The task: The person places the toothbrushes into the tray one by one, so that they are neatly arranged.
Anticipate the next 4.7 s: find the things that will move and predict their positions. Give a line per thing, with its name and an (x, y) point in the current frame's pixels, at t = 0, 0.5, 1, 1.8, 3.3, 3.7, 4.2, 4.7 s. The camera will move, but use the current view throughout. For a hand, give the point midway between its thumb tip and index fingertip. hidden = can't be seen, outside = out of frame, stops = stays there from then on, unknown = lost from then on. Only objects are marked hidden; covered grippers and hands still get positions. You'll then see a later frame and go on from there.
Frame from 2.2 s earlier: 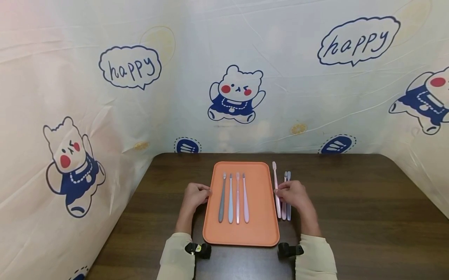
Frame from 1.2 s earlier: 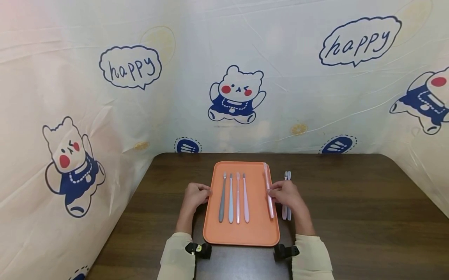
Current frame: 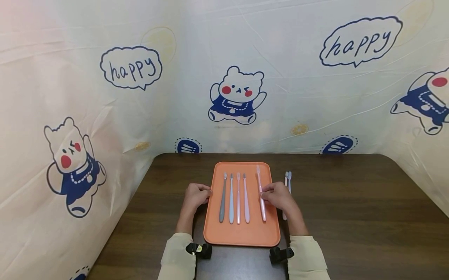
right hand: (254, 194) (252, 195) (250, 195) (248, 196) (247, 199) (247, 199) (251, 196) (254, 191)

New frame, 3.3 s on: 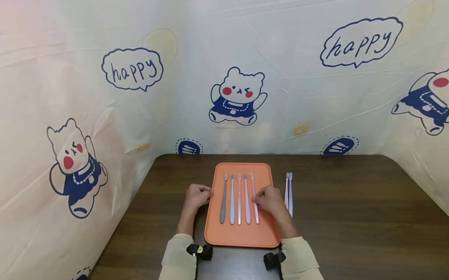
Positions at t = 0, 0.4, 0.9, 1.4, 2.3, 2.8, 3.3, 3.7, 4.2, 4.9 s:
right hand: (248, 200) (248, 200) (252, 197) (255, 192) (269, 189) (278, 190) (285, 193) (286, 197) stops

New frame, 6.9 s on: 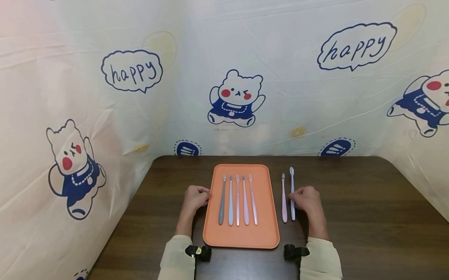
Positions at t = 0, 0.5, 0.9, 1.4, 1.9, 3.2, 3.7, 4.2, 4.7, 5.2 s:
periwinkle blue toothbrush: (292, 194) (286, 191) (283, 192) (279, 192) (275, 192) (267, 193) (264, 195) (263, 195) stops
right hand: (286, 200) (279, 195) (276, 194) (273, 194) (269, 195) (261, 195) (258, 196) (257, 197) (255, 198) (254, 199)

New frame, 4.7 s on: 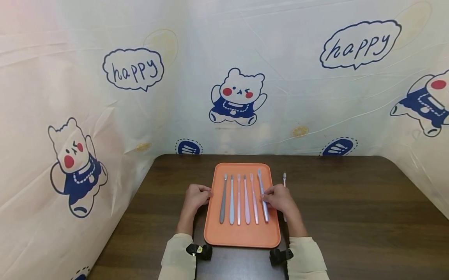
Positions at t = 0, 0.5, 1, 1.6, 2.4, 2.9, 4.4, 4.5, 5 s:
right hand: (256, 197) (255, 198) (254, 199) (254, 201) (255, 201) (261, 193) (279, 199) stops

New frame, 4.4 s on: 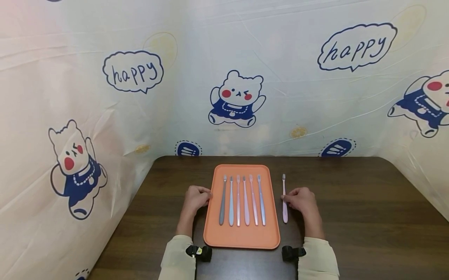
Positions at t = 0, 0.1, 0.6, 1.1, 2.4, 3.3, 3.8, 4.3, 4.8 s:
pale pink thick-handled toothbrush: (284, 198) (284, 198) (286, 199) (287, 198) (280, 193) (271, 193) (270, 197) (270, 198) (269, 200)
right hand: (279, 200) (279, 200) (279, 200) (280, 201) (274, 193) (265, 194) (264, 196) (263, 198) (264, 200)

